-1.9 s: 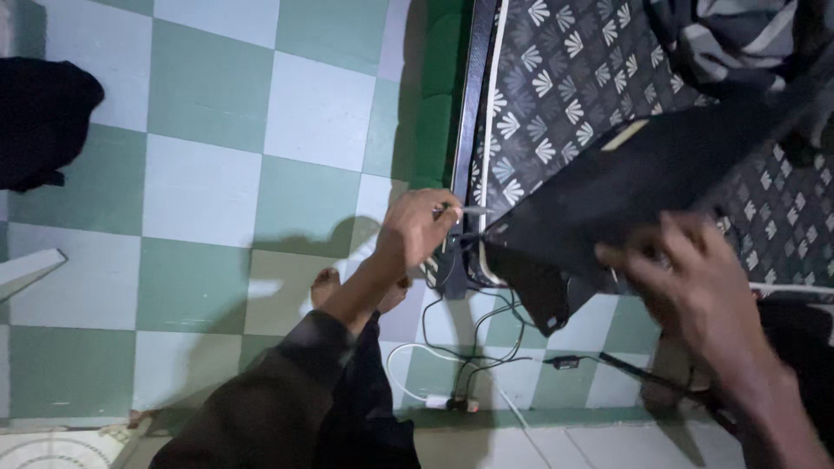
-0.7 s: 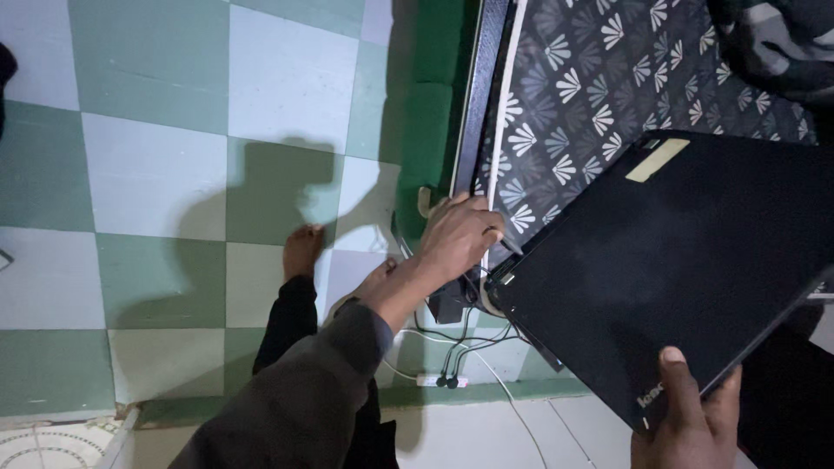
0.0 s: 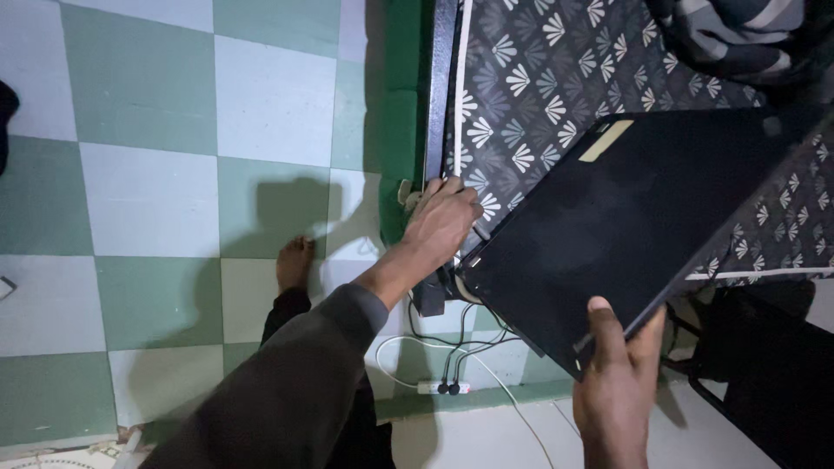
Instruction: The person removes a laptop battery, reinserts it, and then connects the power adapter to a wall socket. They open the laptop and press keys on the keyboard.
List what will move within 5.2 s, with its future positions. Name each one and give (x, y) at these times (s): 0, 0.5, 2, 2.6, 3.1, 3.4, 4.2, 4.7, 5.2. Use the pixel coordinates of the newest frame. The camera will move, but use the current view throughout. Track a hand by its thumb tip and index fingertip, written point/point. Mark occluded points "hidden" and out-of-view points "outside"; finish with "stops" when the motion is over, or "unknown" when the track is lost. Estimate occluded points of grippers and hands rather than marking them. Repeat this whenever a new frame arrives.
black Lenovo laptop: (625, 228) (599, 198) (593, 192) (593, 201) (595, 199) (597, 200) (590, 199) (574, 176) (505, 131)
black charger cable with plug: (478, 232) (447, 185) stops
left hand: (468, 219)/(478, 219) (455, 279)/(451, 238) (491, 277)/(488, 234) (493, 290)/(480, 221) (475, 267)/(473, 193) (475, 273)/(474, 193) (451, 274)/(427, 226) (437, 224)/(433, 198) (405, 102)/(397, 88)
right hand: (603, 302)/(635, 280) (578, 308)/(555, 286) (526, 264)/(535, 256) (523, 265)/(533, 257) stops

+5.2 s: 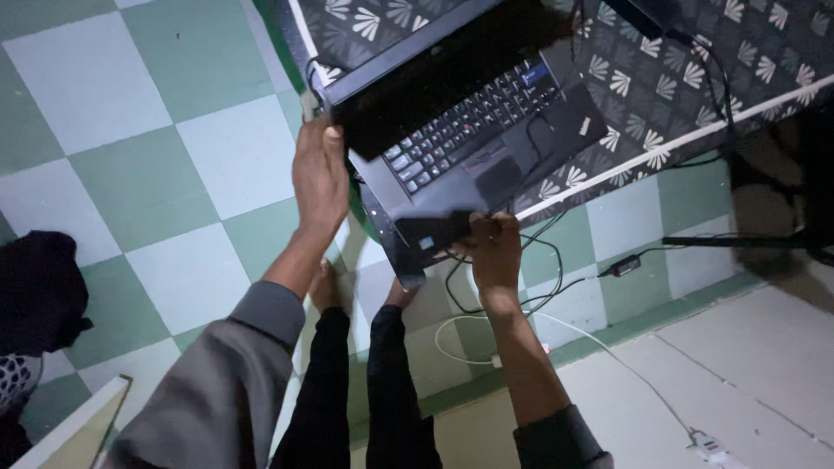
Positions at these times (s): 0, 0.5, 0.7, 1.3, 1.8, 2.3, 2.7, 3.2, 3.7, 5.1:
black Lenovo laptop: (456, 111) (423, 78) (425, 64) (430, 60) (428, 60) (424, 64) (420, 75) (420, 75) (421, 76) (411, 62)
left hand: (332, 127)/(334, 115) (297, 94)/(309, 122) (288, 72)/(297, 126) (358, 102)/(318, 82) (365, 101)/(307, 95) (358, 125)/(300, 99) (404, 178)/(380, 141) (424, 187)/(419, 144) (431, 193)/(425, 145) (435, 120)/(409, 74)
right hand: (478, 216)/(486, 214) (513, 167)/(564, 134) (512, 164)/(552, 130) (510, 169)/(549, 136) (505, 173)/(546, 141) (502, 180)/(539, 151) (480, 196)/(488, 160) (471, 178)/(463, 137) (540, 119)/(527, 108) (478, 161)/(501, 119)

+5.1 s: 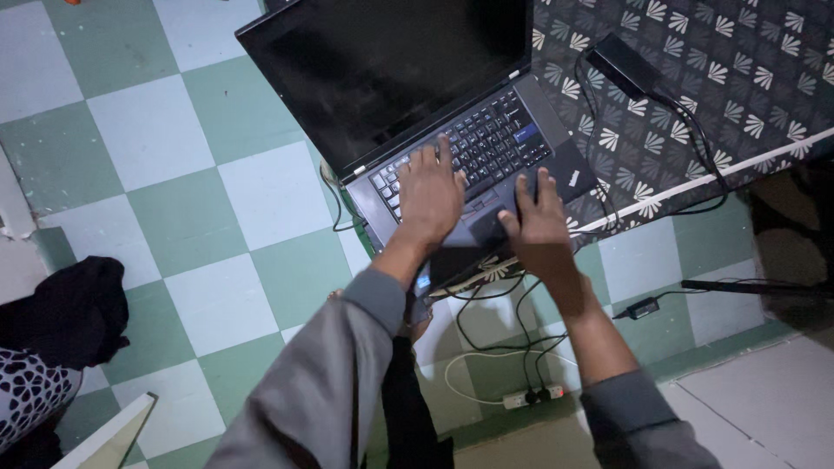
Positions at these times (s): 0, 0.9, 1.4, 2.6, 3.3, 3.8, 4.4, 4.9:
black Lenovo laptop: (439, 130) (439, 130) (439, 130) (439, 130) (441, 135) (461, 132) stops
left hand: (462, 177)/(440, 138) (468, 257)/(462, 217) (457, 305)/(456, 266) (314, 135)/(291, 113) (291, 119)/(312, 109) (372, 175)/(373, 173) (368, 187)/(378, 187) (366, 171)/(378, 170)
right hand: (501, 214)/(522, 176) (473, 250)/(491, 209) (481, 294)/(490, 251) (504, 220)/(534, 182) (491, 222)/(528, 182) (462, 253)/(484, 212) (449, 271)/(467, 231) (427, 288)/(464, 237)

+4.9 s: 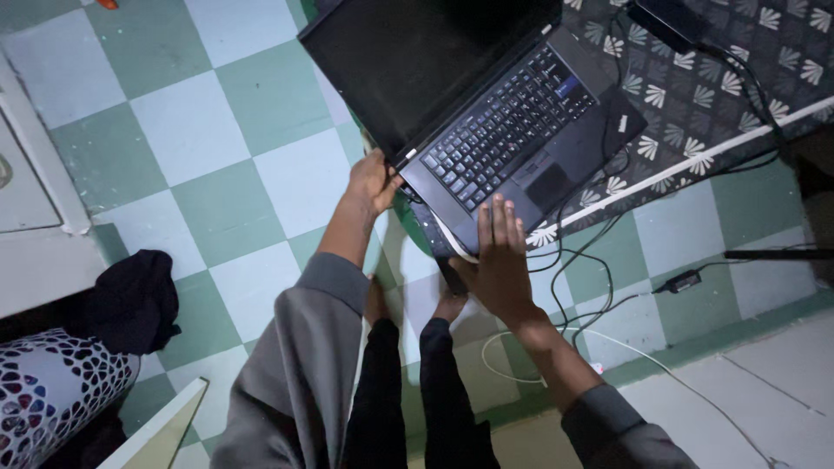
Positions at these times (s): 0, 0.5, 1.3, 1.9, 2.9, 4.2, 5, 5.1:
left hand: (383, 147)/(395, 146) (377, 138)/(396, 145) (374, 139)/(400, 134) (367, 138)/(392, 126) (374, 138)/(396, 129) (371, 139)/(392, 147) (362, 145)/(375, 148) (362, 145)/(375, 147)
right hand: (449, 261)/(485, 207) (454, 261)/(481, 209) (454, 260)/(487, 209) (472, 189)/(488, 159) (507, 122)/(497, 81) (468, 152)/(491, 110) (456, 161)/(488, 112) (461, 148)/(498, 98)

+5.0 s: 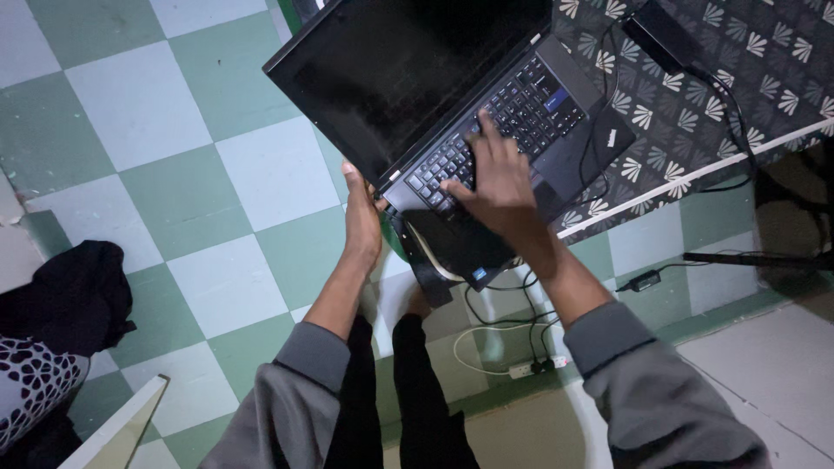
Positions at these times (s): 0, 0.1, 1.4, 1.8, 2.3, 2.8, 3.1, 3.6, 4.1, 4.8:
black Lenovo laptop: (465, 117) (465, 117) (465, 117) (455, 126) (477, 164) (507, 188) (552, 182) (528, 173) (473, 162) (449, 150)
black charger cable with plug: hidden hidden hidden hidden (325, 189) (325, 189) (325, 189) (383, 174) (359, 158) hidden
left hand: (343, 168)/(355, 166) (343, 168)/(355, 165) (345, 163)/(366, 151) (272, 72)/(295, 45) (380, 152)/(397, 144) (415, 260)/(375, 210) (395, 268)/(369, 241) (420, 163)/(423, 179) (395, 168)/(392, 171) (355, 143)/(377, 139)
right hand: (442, 184)/(473, 133) (447, 172)/(482, 119) (462, 144)/(459, 112) (464, 145)/(459, 111) (461, 170)/(459, 153) (507, 186)/(519, 189) (527, 198)/(531, 191) (469, 209)/(488, 211) (421, 197)/(450, 152) (405, 199)/(432, 149)

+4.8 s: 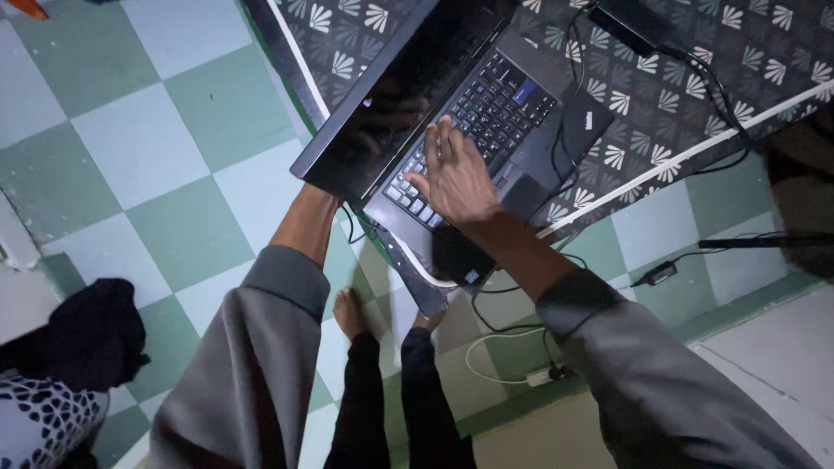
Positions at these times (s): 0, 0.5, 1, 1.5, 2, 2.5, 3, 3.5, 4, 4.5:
black Lenovo laptop: (450, 124) (442, 121) (455, 118) (498, 126) (481, 117) (481, 105) (493, 121) (530, 152) (545, 134) (614, 135)
left hand: (354, 117)/(377, 113) (344, 133)/(363, 142) (368, 149)/(379, 145) (384, 160)/(401, 163) (358, 146)/(382, 144) (373, 126)/(392, 138) (402, 144)/(412, 143) (438, 176)/(440, 182) (411, 232)/(421, 226) (507, 317)/(516, 281)
right hand: (405, 175)/(433, 124) (401, 179)/(429, 126) (430, 191)/(448, 144) (487, 257)/(536, 232) (494, 251)/(513, 234) (503, 249)/(499, 250) (537, 233)/(518, 239) (567, 242)/(548, 247) (566, 248)/(554, 248) (526, 352)/(521, 306)

